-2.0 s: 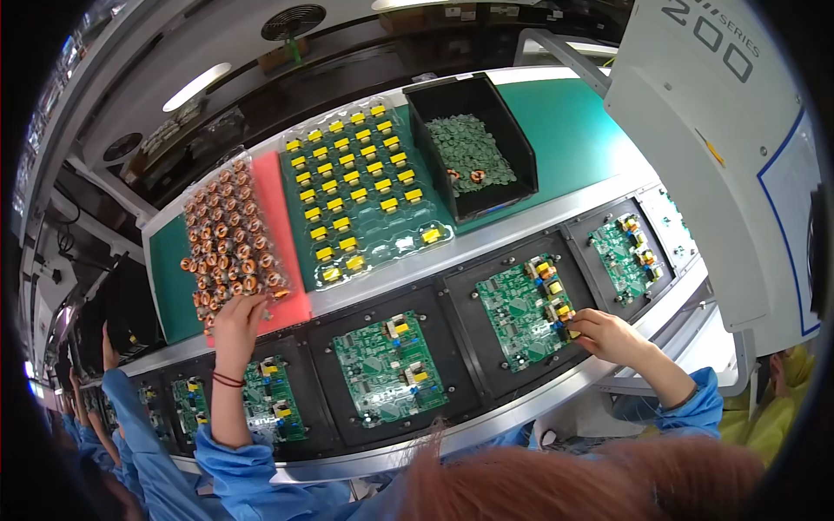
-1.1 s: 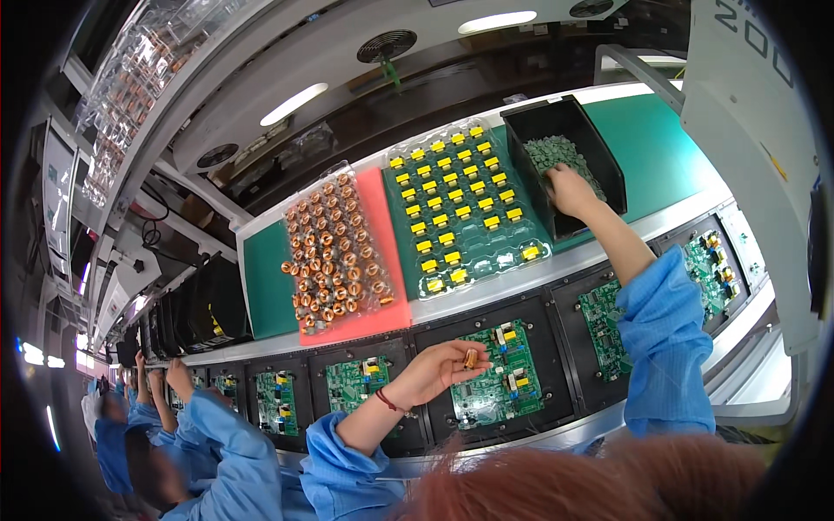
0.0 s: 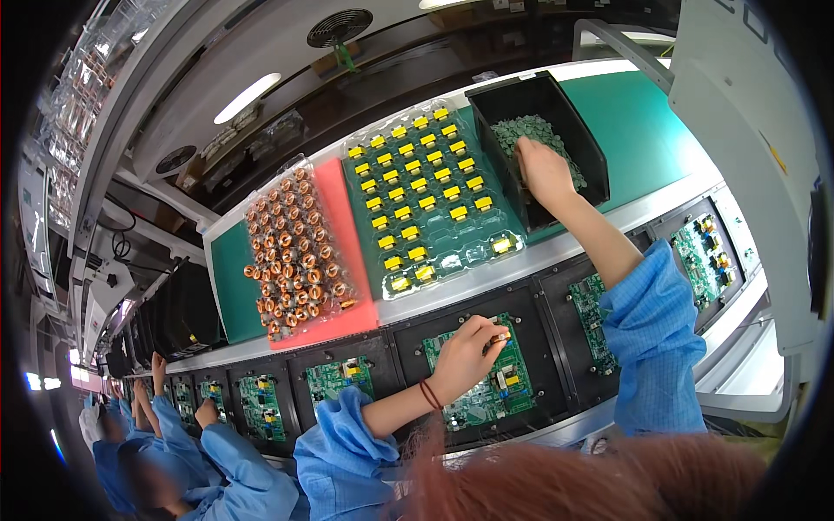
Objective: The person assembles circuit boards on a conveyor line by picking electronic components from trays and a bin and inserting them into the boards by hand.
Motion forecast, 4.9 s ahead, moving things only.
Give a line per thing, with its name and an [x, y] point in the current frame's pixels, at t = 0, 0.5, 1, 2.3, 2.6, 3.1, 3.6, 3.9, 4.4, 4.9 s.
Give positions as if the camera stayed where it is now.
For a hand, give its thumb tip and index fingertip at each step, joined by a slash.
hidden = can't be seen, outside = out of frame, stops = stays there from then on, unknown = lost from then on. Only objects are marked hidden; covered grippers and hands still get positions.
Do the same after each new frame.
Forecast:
yellow transformer: [502, 245] [502, 245] [502, 245] [502, 245] [502, 245] [504, 244] [565, 287] [562, 332] [563, 333] [569, 334]
copper wire coil: [499, 337] [511, 331] [523, 332] [555, 311] stops
copper wire coil: hidden hidden hidden hidden hidden hidden hidden [318, 269] [316, 280] [408, 324]
small green disc component: hidden [526, 161] [530, 292] [536, 308] [537, 303] hidden hidden hidden hidden hidden
left hand: [504, 343]/[504, 331] [510, 343]/[513, 333] [518, 342]/[520, 332] [327, 276]/[319, 254] [328, 276]/[317, 253] [340, 282]/[331, 267] [327, 288]/[326, 274] [320, 291]/[325, 274] [316, 296]/[309, 283] [409, 334]/[411, 316]
right hand: [522, 158]/[522, 149] [527, 163]/[537, 158] [535, 303]/[533, 290] [547, 317]/[538, 310] [542, 311]/[534, 302] [501, 245]/[518, 242] [571, 272]/[560, 267] [570, 343]/[563, 321] [570, 344]/[562, 328] [572, 344]/[565, 329]

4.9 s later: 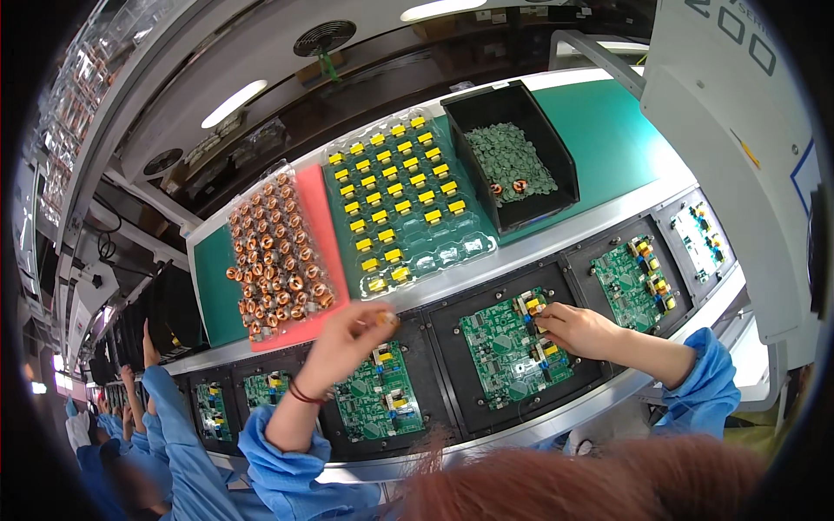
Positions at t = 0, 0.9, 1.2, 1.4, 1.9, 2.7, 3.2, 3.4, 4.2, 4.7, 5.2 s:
yellow transformer: [541, 327] [608, 291] stops
yellow transformer: [433, 216] [433, 216] [433, 216] [433, 216] [433, 216] [433, 216] [433, 216] [433, 216] [433, 213] [590, 277] [617, 329]
copper wire coil: [386, 320] [576, 347] [584, 344] [589, 343] [602, 333] [617, 315] stops
copper wire coil: [496, 189] [496, 189] [496, 189] [496, 189] [496, 189] [496, 189] [496, 189] [496, 189] [496, 189] [496, 189] [485, 218]
small green disc component: hidden hidden hidden hidden hidden [583, 280] [596, 323] [594, 322] hidden hidden hidden
left hand: [387, 330]/[389, 313] [564, 360]/[560, 349] [564, 360]/[561, 352] [567, 357]/[562, 352] [575, 351]/[569, 347] [374, 296]/[375, 276] [317, 297]/[306, 283] [319, 301]/[315, 287] [313, 296]/[317, 281] [442, 253]/[454, 229] [510, 196]/[503, 195]
right hand: [546, 340]/[538, 326] [514, 196]/[511, 193] [512, 189]/[508, 184] [506, 176]/[503, 168] [503, 177]/[501, 176] [586, 283]/[585, 280] [599, 327]/[600, 323] [598, 324]/[598, 322] [433, 218]/[450, 213] [598, 275]/[587, 260] [623, 357]/[613, 340]

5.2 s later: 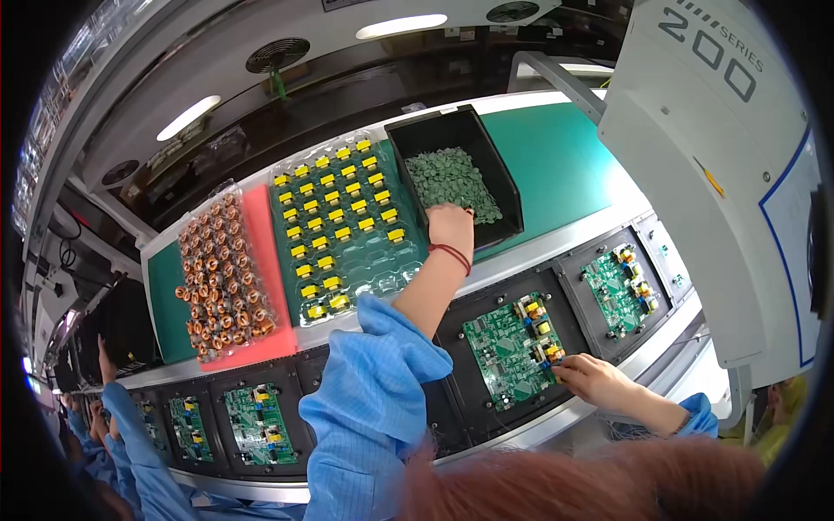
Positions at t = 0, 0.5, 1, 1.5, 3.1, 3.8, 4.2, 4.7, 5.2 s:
copper wire coil: [425, 246] [408, 279] [392, 312] [412, 356] [437, 353] [449, 348] [455, 346] stops
copper wire coil: [469, 212] [469, 212] [469, 212] hidden [461, 365] [465, 399] [466, 398] [492, 385] [492, 385]
left hand: [454, 221]/[448, 219] [450, 210]/[447, 202] [420, 320]/[398, 313] [412, 370]/[411, 357] [433, 362]/[436, 352] [444, 357]/[444, 353] [450, 356]/[451, 350] [451, 355]/[456, 348] [458, 352]/[461, 344]
right hand: [569, 385]/[558, 369] [569, 382]/[562, 369] [557, 351]/[548, 341] [464, 217]/[472, 205] [462, 368]/[455, 357] [472, 407]/[462, 399] [476, 408]/[467, 398] [485, 351]/[481, 344] [449, 221]/[449, 214]

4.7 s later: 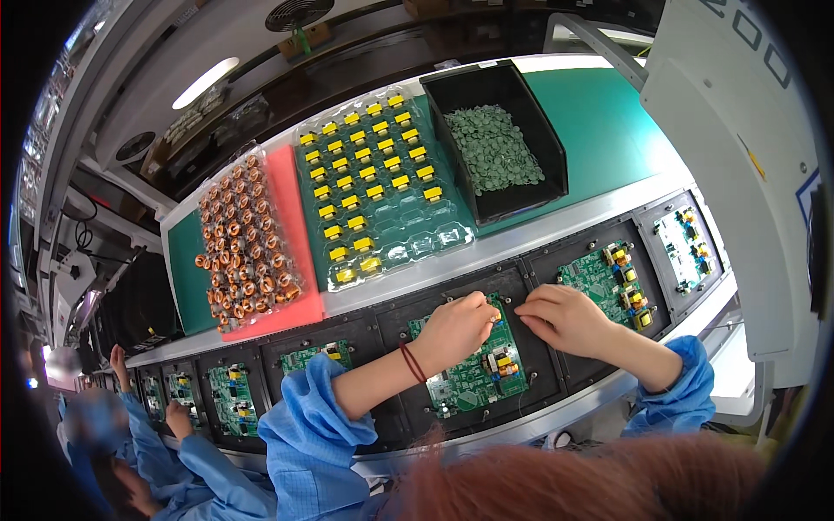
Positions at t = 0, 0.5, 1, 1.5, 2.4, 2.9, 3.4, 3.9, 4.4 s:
yellow transformer: [362, 244] [362, 244] [362, 244] [362, 244] [362, 244] [353, 241] [536, 316] [540, 318] [546, 316]
copper wire coil: [495, 315] [500, 313] [506, 312] [511, 306] [534, 302] stops
small green disc component: hidden hidden hidden hidden hidden [483, 165] [511, 181] [553, 272] [548, 277]
left hand: [490, 325]/[494, 318] [496, 323]/[499, 314] [501, 323]/[505, 313] [503, 323]/[511, 310] [360, 256]/[379, 243] [341, 253]/[355, 234] [531, 331]/[536, 308] [535, 330]/[539, 309] [498, 334]/[505, 305]
right hand: [527, 321]/[523, 314] [489, 182]/[488, 175] [487, 177]/[481, 166] [482, 177]/[475, 167] [483, 175]/[481, 164] [490, 184]/[487, 179] [514, 189]/[515, 180] [560, 276]/[555, 267] [555, 282]/[551, 277]

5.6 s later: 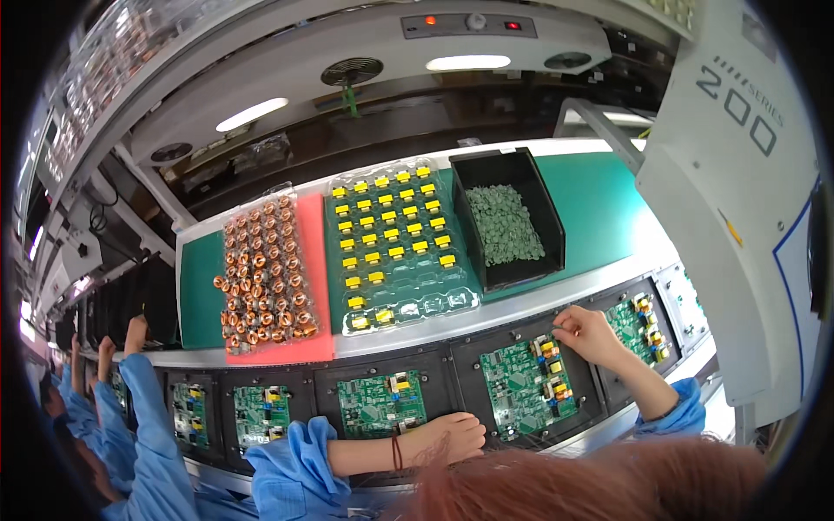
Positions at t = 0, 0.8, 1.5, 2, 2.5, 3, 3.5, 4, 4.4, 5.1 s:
small green disc component: [554, 328] [539, 358] [442, 373] [439, 374] [446, 375] hidden hidden hidden hidden hidden
green circuit board on black carrier: [528, 387] [499, 393] [426, 411] [446, 410] stops
left hand: [483, 455]/[470, 443] [445, 457]/[431, 450] [361, 460]/[345, 457] [363, 434]/[343, 434] [384, 331]/[393, 322] [387, 321]/[389, 319] [387, 321]/[385, 320] [384, 323]/[388, 318] [386, 323]/[394, 314] [295, 308]/[296, 287]
right hand: [557, 335]/[560, 326] [546, 357]/[543, 347] [453, 378]/[451, 369] [446, 380]/[441, 372] [451, 381]/[447, 374] [495, 297]/[489, 286] [498, 251]/[496, 247] [499, 251]/[497, 245] [498, 251]/[499, 245] [496, 239]/[494, 235]

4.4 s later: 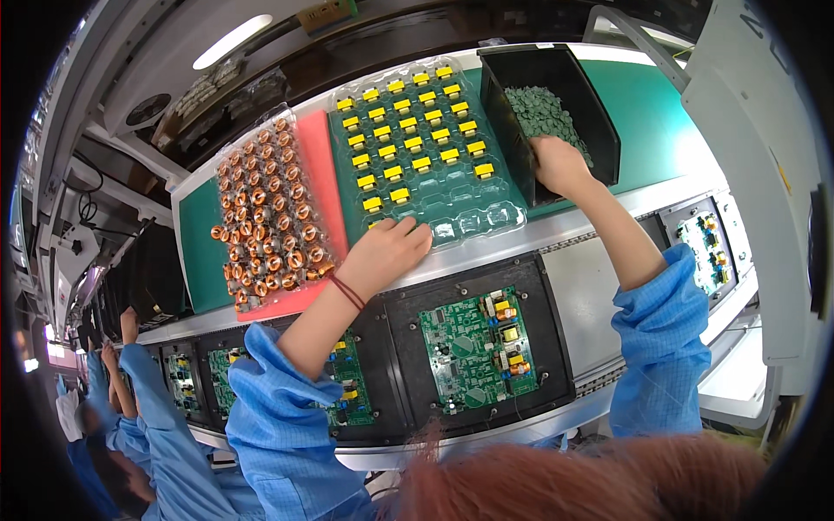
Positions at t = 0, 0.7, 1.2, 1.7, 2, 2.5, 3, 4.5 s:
yellow transformer: [412, 241] [412, 241] [412, 241] [415, 246] [449, 283] [522, 366] [569, 395] [604, 368]
small green disc component: hidden [523, 146] [547, 168] [548, 297] [558, 334] [558, 338] [563, 334] hidden
left hand: [413, 252]/[422, 240] [304, 247]/[302, 221] [313, 283]/[310, 253] [403, 261]/[417, 247] [404, 250]/[407, 246] [503, 375]/[515, 351] [553, 403]/[557, 386] [552, 389]/[557, 358]
right hand: [534, 163]/[535, 157] [533, 149]/[529, 145] [563, 176]/[553, 166] [559, 310]/[554, 299] [560, 339]/[557, 333] [563, 344]/[564, 338] [563, 343]/[568, 335] [581, 163]/[575, 157]

